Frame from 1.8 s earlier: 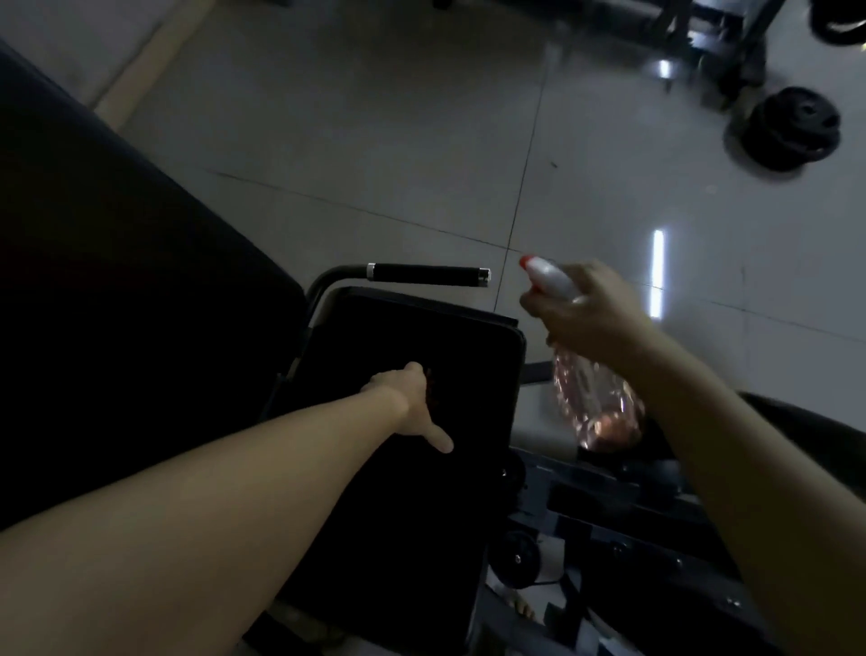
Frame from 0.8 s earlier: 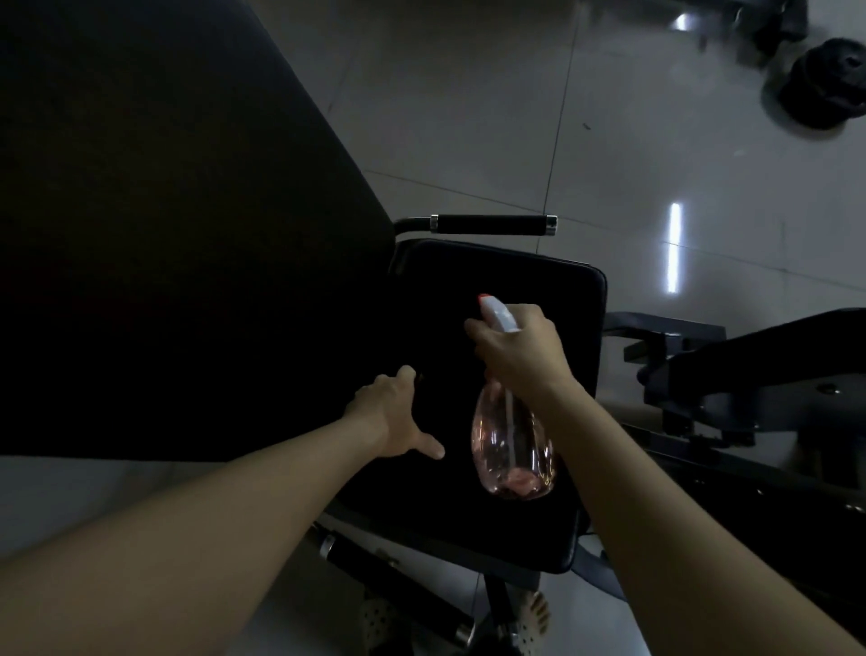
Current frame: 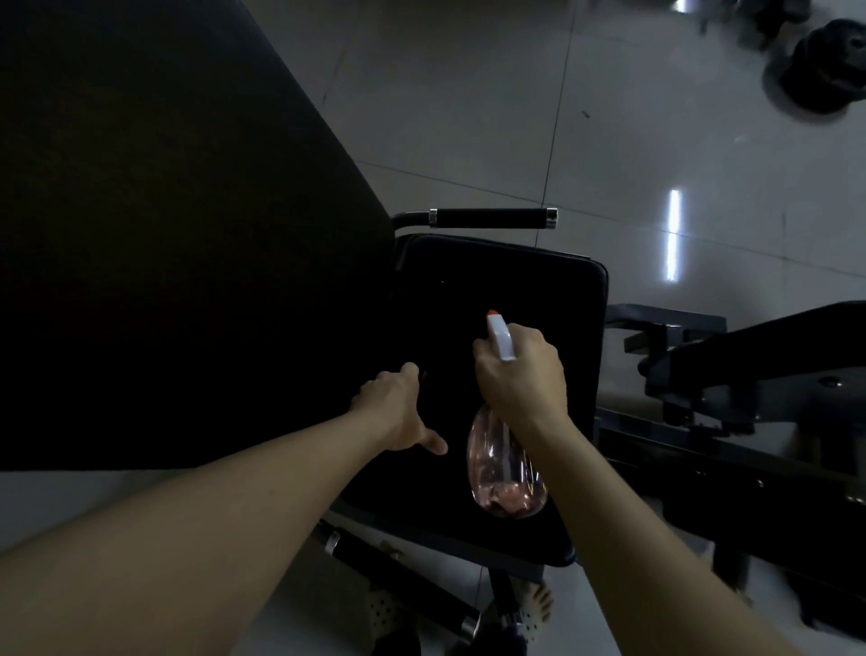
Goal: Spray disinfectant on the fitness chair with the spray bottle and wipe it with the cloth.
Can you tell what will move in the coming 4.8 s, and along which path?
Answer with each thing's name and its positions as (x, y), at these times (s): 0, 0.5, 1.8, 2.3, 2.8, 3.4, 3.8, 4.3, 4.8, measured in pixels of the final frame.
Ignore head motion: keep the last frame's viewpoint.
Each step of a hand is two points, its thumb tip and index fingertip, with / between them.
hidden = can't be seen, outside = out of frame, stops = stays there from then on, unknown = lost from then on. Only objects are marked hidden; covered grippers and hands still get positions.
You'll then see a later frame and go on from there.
pink spray bottle with white and red nozzle: (505, 438) (508, 484) (573, 602) (532, 629) (448, 593) outside outside outside outside
dark cleaning cloth: (422, 387) (421, 390) (415, 399) (380, 450) (384, 447) (383, 445) (384, 444) (386, 442) (338, 469)
left hand: (446, 448)/(413, 382) (445, 448)/(412, 378) (445, 450)/(412, 384) (412, 493)/(381, 435) (411, 487)/(380, 423) (414, 491)/(383, 423) (414, 492)/(382, 422) (413, 489)/(382, 417) (359, 489)/(345, 457)
right hand: (480, 337)/(489, 360) (484, 371)/(493, 400) (569, 463)/(568, 491) (521, 483)/(526, 506) (430, 455)/(438, 475) (457, 522)/(471, 548) (541, 563)/(547, 594) (501, 619)/(501, 654) (370, 591)/(367, 630)

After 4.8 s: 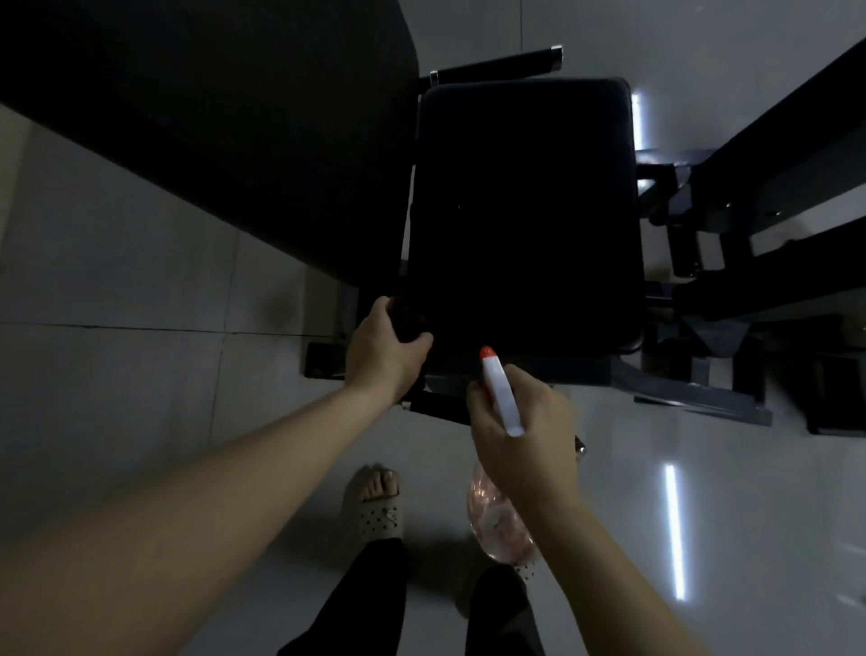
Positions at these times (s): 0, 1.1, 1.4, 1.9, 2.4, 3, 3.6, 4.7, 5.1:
pink spray bottle with white and red nozzle: (498, 494) (552, 523) (573, 511) (692, 490) (738, 387) (738, 391) (716, 390) stops
dark cleaning cloth: (405, 318) (431, 356) (458, 353) (578, 374) (658, 330) (664, 326) (611, 315) (612, 297) (418, 299)
left hand: (429, 330)/(408, 308) (451, 373)/(402, 315) (477, 371)/(449, 319) (589, 396)/(584, 364) (672, 333)/(666, 303) (693, 349)/(658, 311) (616, 311)/(610, 292) (413, 331)/(411, 357) (399, 315)/(405, 331)
right hand: (475, 385)/(482, 412) (567, 418)/(564, 440) (598, 412)/(596, 433) (708, 430)/(716, 424) (792, 356)/(799, 363) (716, 404)/(764, 404) (635, 335)/(631, 293) (606, 310)/(607, 279) (422, 320)/(423, 291)

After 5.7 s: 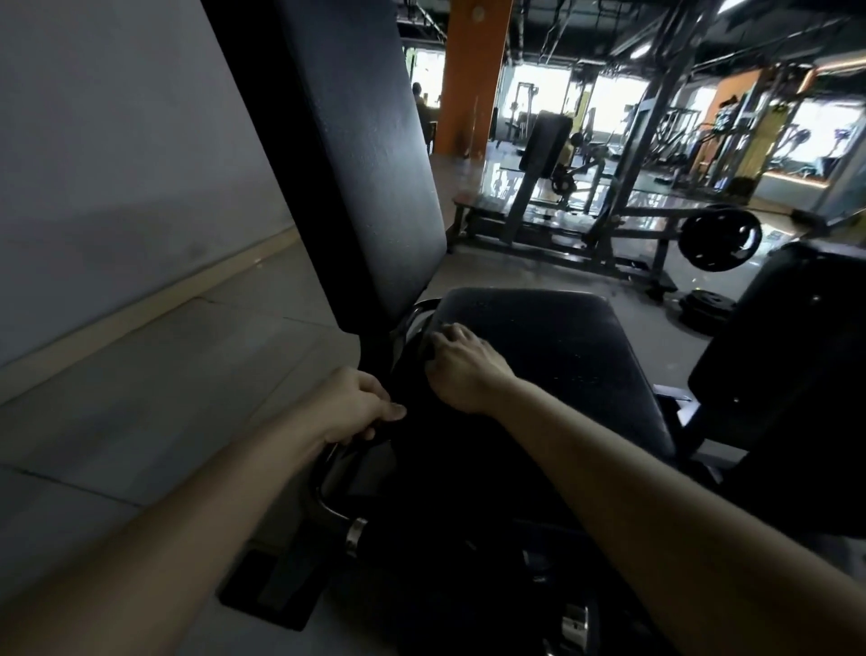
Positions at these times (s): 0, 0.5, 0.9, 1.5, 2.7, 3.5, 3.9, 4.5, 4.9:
dark cleaning cloth: (428, 352) (442, 351) (483, 317) (500, 315) (548, 336) (570, 320) (605, 375) (567, 292) (528, 323)
left hand: (404, 410)/(392, 411) (409, 413)/(388, 413) (414, 401)/(398, 393) (430, 379)/(429, 372) (446, 378)/(441, 377) (471, 367)/(461, 370) (481, 362)/(469, 364) stops
right hand: (429, 360)/(434, 340) (443, 360)/(447, 350) (474, 339)/(478, 328) (503, 329)/(507, 318) (540, 337)/(553, 332) (568, 313)/(596, 305) (609, 361)/(629, 364) (580, 289)/(588, 290) (524, 344)/(526, 319)

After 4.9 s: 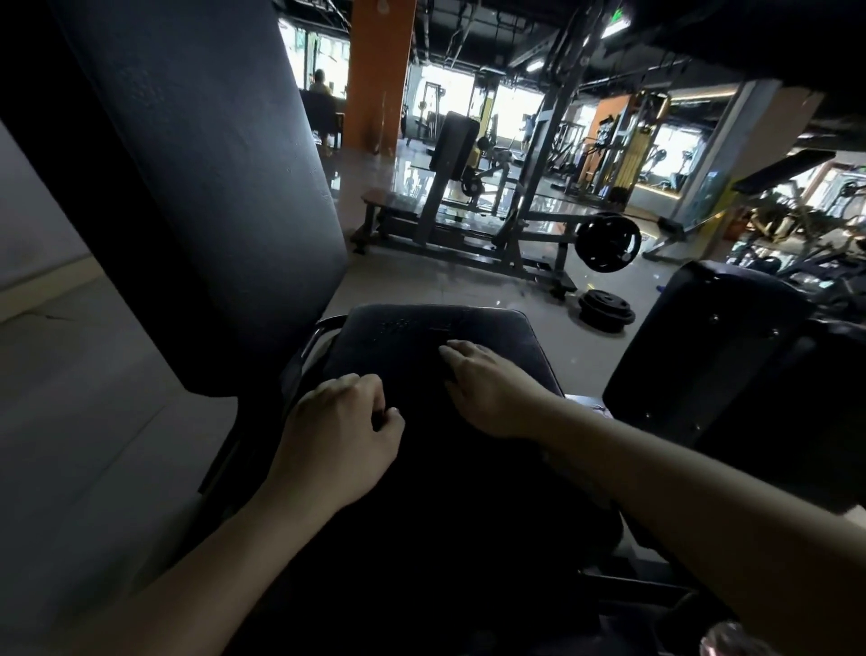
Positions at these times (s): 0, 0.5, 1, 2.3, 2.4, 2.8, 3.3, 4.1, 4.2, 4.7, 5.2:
dark cleaning cloth: (447, 352) (448, 309) (450, 313) (351, 337) (353, 323) (362, 331) (506, 324) (490, 345) (472, 341) (421, 352) (485, 322)
left hand: (397, 403)/(376, 417) (396, 399)/(374, 415) (386, 395)/(372, 412) (352, 376)/(353, 404) (357, 386)/(350, 415) (351, 379)/(337, 408) (379, 390)/(366, 377) (382, 390)/(359, 366) (383, 389)/(360, 364) (370, 387)/(362, 363) (373, 388)/(365, 375)
right hand: (444, 377)/(444, 345) (449, 314)/(453, 317) (451, 311)/(459, 317) (356, 394)/(335, 366) (352, 352)/(350, 342) (354, 374)/(344, 363) (512, 328)/(518, 333) (495, 341)/(507, 347) (471, 338)/(484, 346) (406, 389)/(403, 366) (469, 327)/(484, 326)

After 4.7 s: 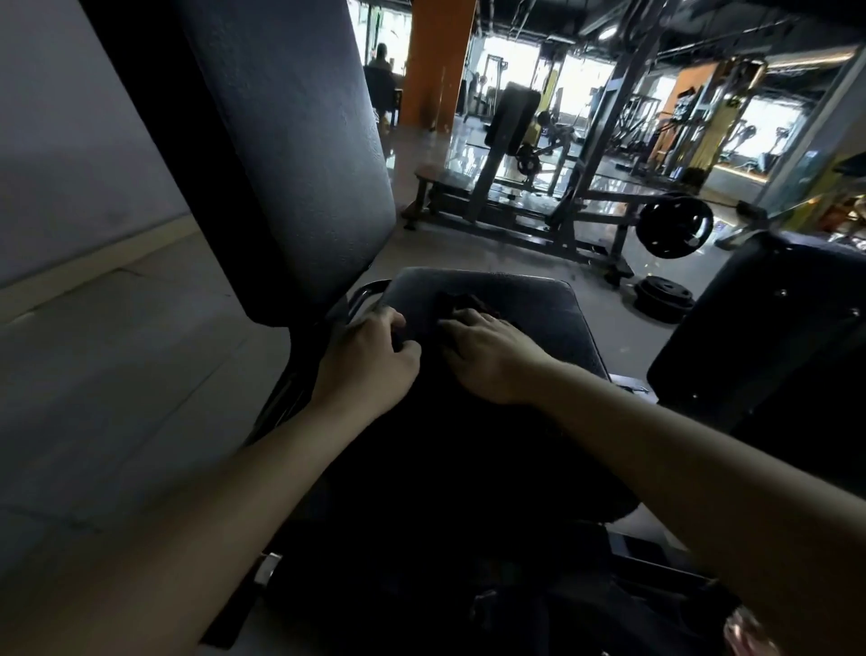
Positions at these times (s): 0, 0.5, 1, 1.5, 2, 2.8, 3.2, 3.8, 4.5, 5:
dark cleaning cloth: (460, 310) (527, 290) (553, 390) (511, 313) (486, 315) (446, 290) (399, 348) (357, 360) (548, 393) (510, 359)
left hand: (408, 337)/(403, 316) (412, 339)/(405, 327) (415, 349)/(405, 337) (407, 345)/(405, 337) (407, 353)/(406, 333) (358, 359)/(359, 362) (336, 381)/(339, 365) (322, 386)/(341, 363) (368, 398)/(369, 393) (360, 392)/(370, 377)
right hand: (443, 343)/(442, 324) (510, 292)/(526, 294) (533, 443)/(524, 395) (477, 344)/(483, 337) (453, 344)/(455, 317) (413, 312)/(424, 297) (371, 400)/(367, 353) (328, 416)/(335, 374) (535, 402)/(546, 382) (467, 381)/(486, 351)

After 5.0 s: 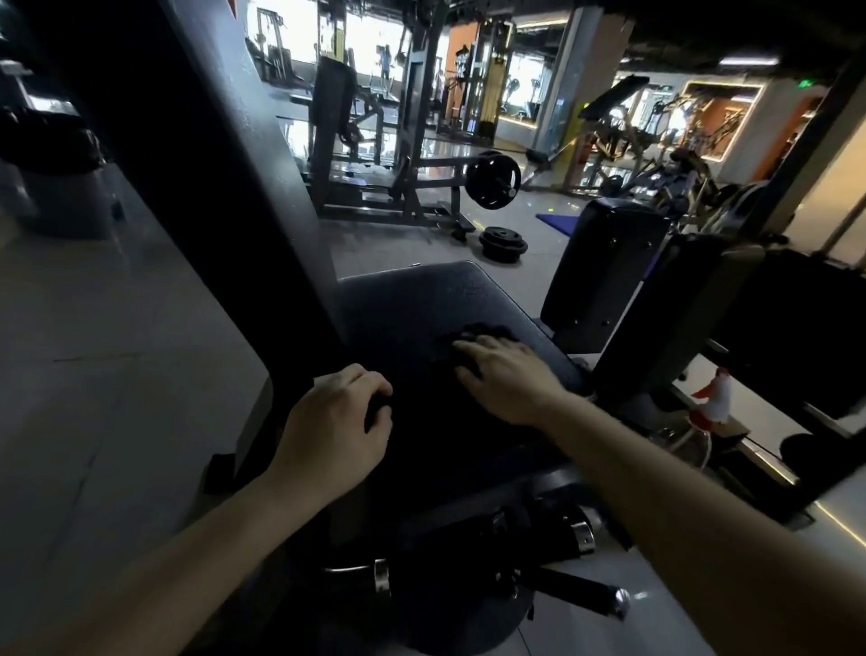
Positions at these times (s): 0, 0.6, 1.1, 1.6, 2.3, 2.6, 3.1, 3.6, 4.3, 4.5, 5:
dark cleaning cloth: (480, 339) (373, 322) (388, 272) (467, 284) (475, 371) (442, 411) (414, 431) (458, 430) (452, 427) (527, 416) (510, 413)
left hand: (386, 407)/(388, 392) (398, 403)/(382, 410) (407, 384)/(396, 378) (404, 383)/(399, 373) (394, 389)/(392, 376) (390, 390)/(393, 373) (388, 392)/(393, 373) (381, 390)/(396, 369) stops
right hand: (457, 368)/(455, 339) (375, 334)/(363, 314) (361, 294)/(363, 288) (462, 286)/(467, 281) (452, 410)/(467, 355) (428, 426)/(453, 387) (409, 464)/(401, 464) (456, 457)/(456, 457) (454, 457)/(450, 452) (533, 449)/(532, 438) (517, 453)/(511, 438)

